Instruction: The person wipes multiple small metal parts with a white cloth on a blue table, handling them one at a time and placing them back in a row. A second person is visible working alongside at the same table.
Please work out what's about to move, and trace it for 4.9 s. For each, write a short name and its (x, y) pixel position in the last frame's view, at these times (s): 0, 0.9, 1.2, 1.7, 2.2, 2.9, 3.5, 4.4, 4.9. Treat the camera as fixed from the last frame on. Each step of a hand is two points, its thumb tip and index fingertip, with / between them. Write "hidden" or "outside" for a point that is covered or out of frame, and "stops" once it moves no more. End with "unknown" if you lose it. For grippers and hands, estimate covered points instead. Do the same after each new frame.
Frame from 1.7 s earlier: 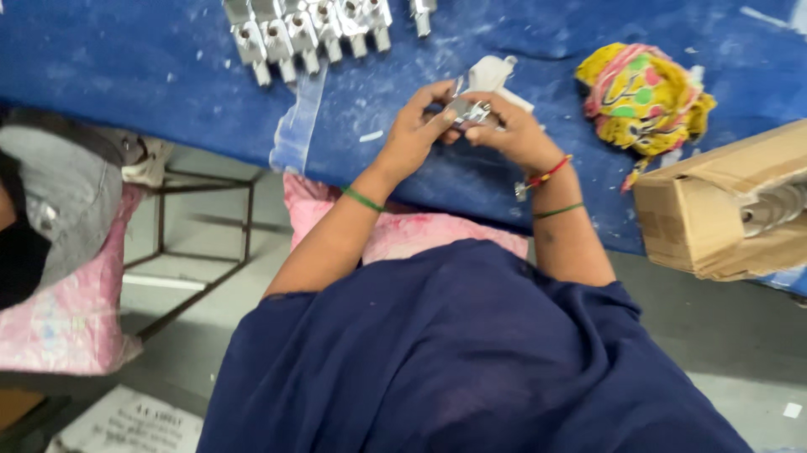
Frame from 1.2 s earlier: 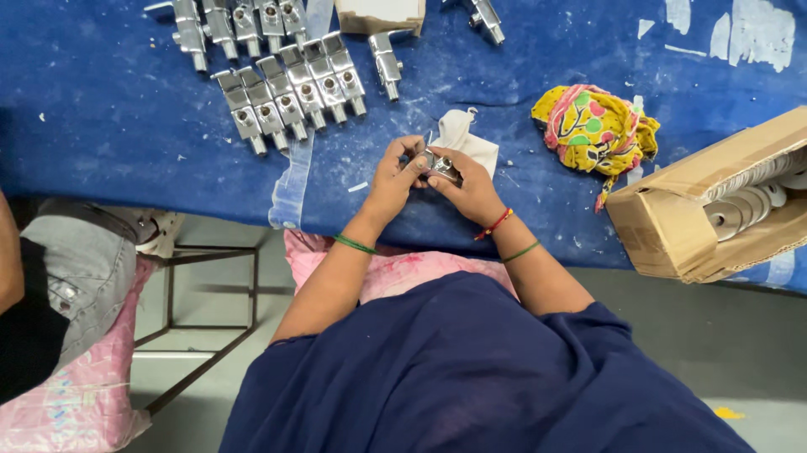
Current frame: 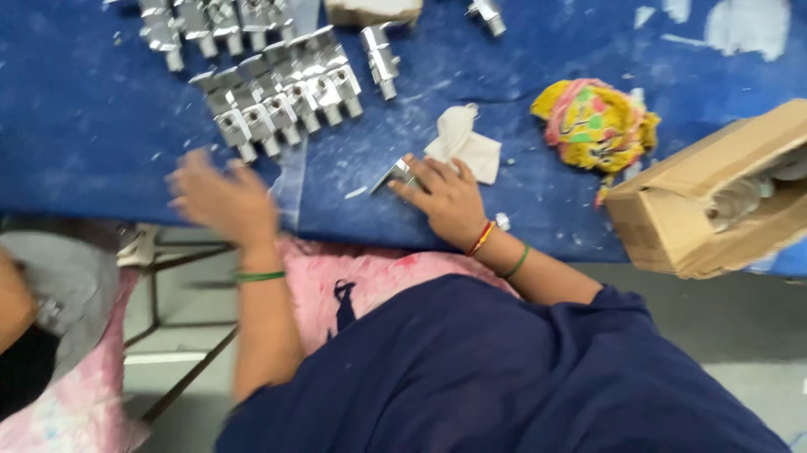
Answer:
chrome angle valve: (398, 175) (409, 192) (395, 186) (412, 155) (398, 177) (388, 186) (377, 127) (370, 88) (367, 85)
left hand: (226, 172)/(187, 160) (216, 190)/(180, 183) (214, 188)/(179, 179) (224, 181)/(187, 170) (177, 198)/(136, 232) (121, 200)/(148, 234) (112, 194)/(148, 220) (109, 201)/(142, 230) (111, 205)/(144, 233)
right hand: (424, 199)/(396, 186) (412, 203)/(404, 187) (402, 200)/(397, 181) (420, 169)/(425, 152) (402, 178)/(403, 164) (391, 192)/(393, 178) (386, 121)/(386, 110) (382, 66)/(384, 62) (386, 83)/(374, 70)

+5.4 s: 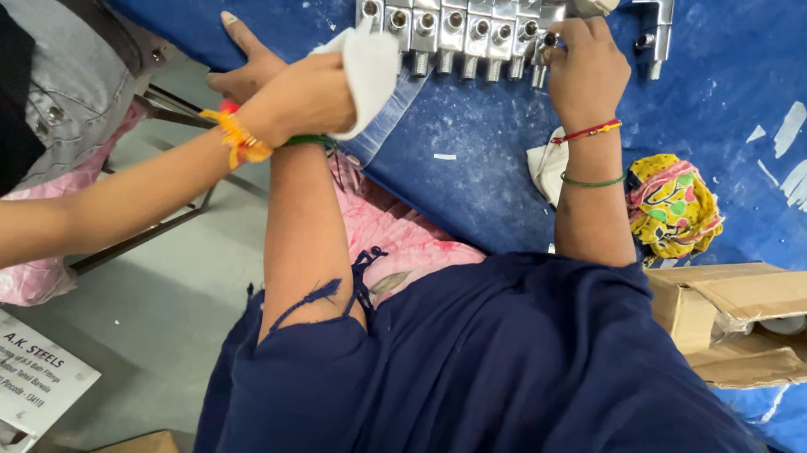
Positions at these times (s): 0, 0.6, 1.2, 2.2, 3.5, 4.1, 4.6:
chrome angle valve: (545, 50) (545, 36) (549, 33) (546, 39) (573, 21) (569, 27) (569, 27)
chrome angle valve: (657, 35) (657, 35) (657, 35) (657, 35) (657, 35) (689, 13) (652, 54)
chrome angle valve: (523, 40) (523, 40) (528, 20) (529, 25) (545, 20) stops
left hand: (247, 11)/(273, 59) outside/(252, 40) (226, 1)/(227, 58) (233, 12)/(227, 69) outside/(253, 47) stops
right hand: (555, 53)/(556, 33) (552, 45)/(557, 13) (528, 35)/(528, 12) (548, 44)/(539, 13) (563, 39)/(585, 4) (663, 52)/(675, 21) (639, 71)/(657, 53)

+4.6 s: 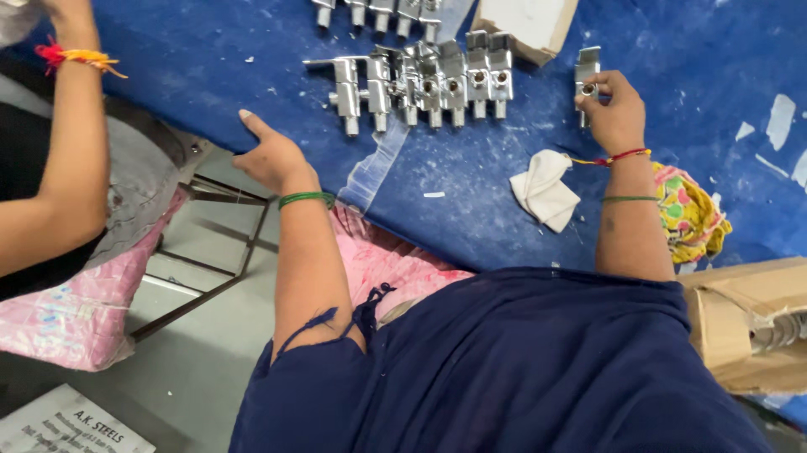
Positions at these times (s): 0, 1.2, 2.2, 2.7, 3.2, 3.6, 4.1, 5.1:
chrome angle valve: (588, 86) (511, 195) (472, 199) (467, 216) (470, 216) (477, 211) (491, 200) hidden
white cloth pouch: (545, 190) (545, 190) (593, 165) (582, 172) (568, 159) (637, 167) (590, 194) (490, 186)
left hand: (240, 109)/(247, 148) (495, 200)/(475, 165) (446, 165)/(481, 156) (438, 179)/(487, 175) (440, 176)/(493, 175) (456, 170)/(499, 168) (469, 162)/(509, 156) (471, 152)/(501, 149)
right hand: (581, 101)/(592, 84) (520, 206)/(522, 190) (590, 185)/(598, 173) (637, 174)/(636, 167) (589, 160)/(592, 171) (685, 159)/(671, 167) (594, 188)/(599, 195) (489, 171)/(489, 152)

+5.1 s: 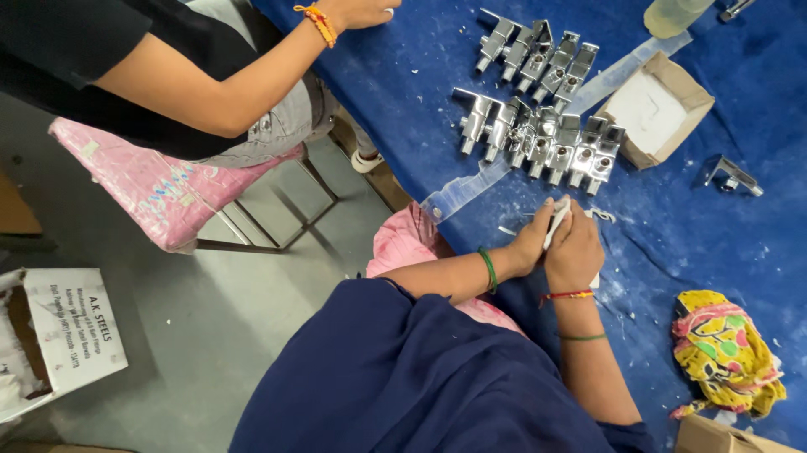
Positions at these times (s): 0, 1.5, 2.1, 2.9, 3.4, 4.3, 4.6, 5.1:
chrome angle valve: hidden (557, 232) (551, 227) (558, 239) (553, 227) (598, 278) (587, 275) (601, 270)
white cloth pouch: (562, 226) (593, 254) (613, 248) (572, 244) (573, 240) (611, 257) (602, 266) (611, 263)
left hand: (549, 203)/(576, 214) (556, 203)/(573, 195) (561, 210)/(579, 202) (568, 231)/(586, 213) (562, 223)/(576, 203) (582, 299)/(589, 255) (583, 298)/(577, 274) (584, 295)/(584, 263)
right hand: (567, 213)/(572, 199) (570, 269)/(587, 242) (584, 253)/(608, 226) (589, 242)/(565, 238) (559, 257)/(585, 230) (664, 266)/(629, 254) (625, 252)/(616, 236) (655, 239)/(615, 218)

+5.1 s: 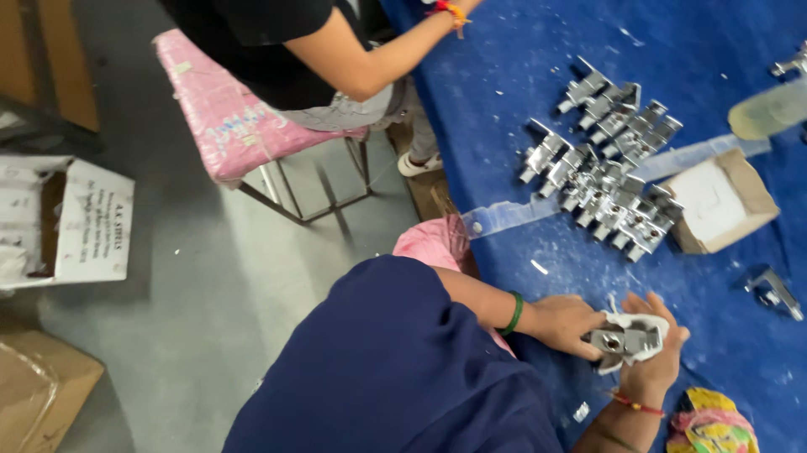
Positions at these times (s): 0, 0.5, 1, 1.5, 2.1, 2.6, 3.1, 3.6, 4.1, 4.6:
chrome angle valve: (622, 340) (622, 322) (615, 318) (630, 312) (614, 326) (632, 324) (601, 289) (546, 278) (581, 267) (561, 266)
white cloth pouch: (634, 337) (623, 325) (630, 318) (633, 330) (606, 345) (631, 346) (605, 326) (557, 310) (545, 302) (545, 302)
left hand: (597, 358)/(604, 329) (597, 340)/(602, 314) (603, 336)/(607, 303) (623, 338)/(624, 305) (610, 340)/(619, 323) (628, 347)/(631, 338) (620, 305)/(607, 312) (571, 280)/(565, 271) (572, 277)/(594, 255) (550, 266)/(563, 263)
right hand: (689, 329)/(652, 296) (639, 319)/(649, 305) (629, 309)/(631, 301) (457, 283)/(449, 267) (420, 297)/(397, 283) (440, 285)/(419, 264) (621, 316)/(645, 305) (587, 300)/(604, 279) (583, 301)/(600, 284) (580, 298)/(596, 285)

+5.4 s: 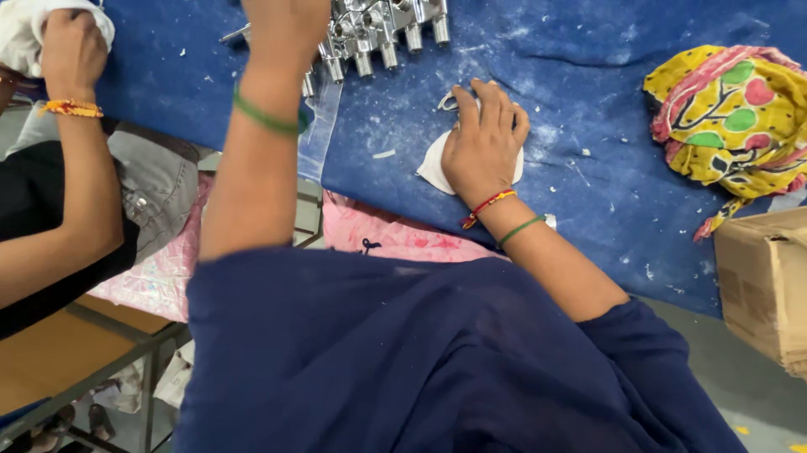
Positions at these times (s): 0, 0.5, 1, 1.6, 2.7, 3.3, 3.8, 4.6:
chrome angle valve: hidden hidden hidden hidden hidden hidden (482, 158) (525, 136)
white cloth pouch: (451, 162) (451, 162) (451, 162) (459, 156) hidden hidden (532, 74) (500, 107)
right hand: (460, 129)/(459, 89) (458, 132)/(456, 90) (460, 138)/(459, 98) (453, 130)/(465, 92) outside (290, 11)/(280, 2) (386, 86)/(374, 63) (493, 68)/(490, 21)

